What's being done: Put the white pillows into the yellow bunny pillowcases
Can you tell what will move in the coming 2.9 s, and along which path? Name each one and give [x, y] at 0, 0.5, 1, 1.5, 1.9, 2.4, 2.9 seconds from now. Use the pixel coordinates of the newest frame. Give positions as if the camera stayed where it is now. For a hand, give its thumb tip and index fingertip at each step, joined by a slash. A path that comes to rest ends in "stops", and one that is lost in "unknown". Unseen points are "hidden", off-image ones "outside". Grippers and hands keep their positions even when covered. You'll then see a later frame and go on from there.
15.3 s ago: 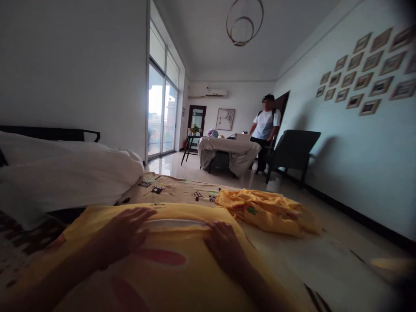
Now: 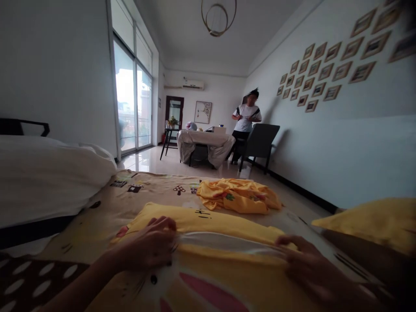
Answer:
pillow in yellow bunny pillowcase: [208, 264] [207, 283] [208, 247] [204, 245] [207, 250] [205, 254] [208, 257]
left hand: [167, 257]/[169, 253] [177, 217]/[170, 225] [147, 208]/[140, 218] [161, 241]/[153, 245] [162, 257]/[143, 265] [152, 262]/[147, 280] [148, 268]/[152, 279]
right hand: [284, 268]/[280, 263] [262, 242]/[267, 254] [286, 211]/[285, 214] [253, 241]/[261, 244] [268, 251]/[268, 251] [269, 247]/[271, 250] [287, 261]/[277, 264]

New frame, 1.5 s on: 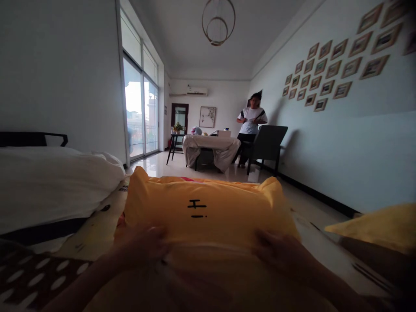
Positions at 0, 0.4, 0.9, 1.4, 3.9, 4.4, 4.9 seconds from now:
pillow in yellow bunny pillowcase: [205, 247] [207, 252] [205, 255] [208, 258] [222, 246] [214, 255] [209, 263]
left hand: [164, 241]/[156, 245] [164, 256]/[147, 263] [153, 258]/[149, 275] [150, 265]/[154, 276] [157, 217]/[155, 226] [157, 224]/[154, 235] [158, 244]/[159, 250]
right hand: [255, 245]/[264, 248] [271, 255]/[271, 256] [272, 252]/[274, 255] [290, 266]/[281, 269] unknown

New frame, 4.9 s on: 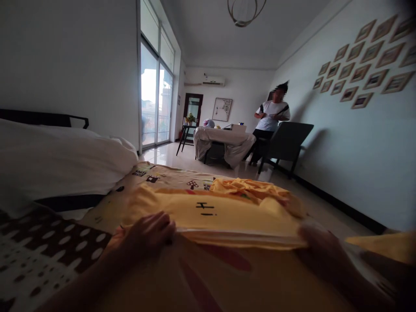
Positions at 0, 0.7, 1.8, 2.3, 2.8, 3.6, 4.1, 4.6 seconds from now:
pillow in yellow bunny pillowcase: [218, 253] [197, 236] [195, 246] [200, 223] [193, 228] [209, 222] [207, 223] [206, 224]
left hand: [168, 228]/[168, 234] [145, 235]/[147, 238] [138, 235]/[145, 232] [135, 185]/[140, 183] unknown

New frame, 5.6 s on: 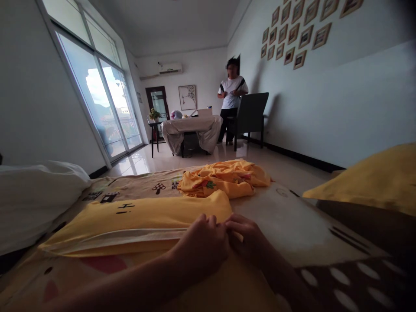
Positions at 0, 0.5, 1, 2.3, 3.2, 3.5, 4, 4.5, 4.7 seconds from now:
pillow in yellow bunny pillowcase: [140, 251] [141, 250] [143, 251] [147, 260] [137, 289] [130, 288] [121, 288] [134, 264] [151, 258]
left hand: [221, 240]/[214, 242] [203, 238]/[203, 243] [204, 244]/[208, 246] [189, 226]/[186, 236] [146, 232]/[148, 235] [140, 239]/[141, 233] [117, 259]/[107, 256] [93, 256]/[109, 248] [102, 250]/[117, 242]
right hand: [226, 229]/[223, 239] [222, 228]/[222, 235] [222, 228]/[224, 236] [221, 226]/[214, 228] [176, 225]/[178, 224] [163, 229]/[161, 234] [153, 247]/[160, 252] unknown

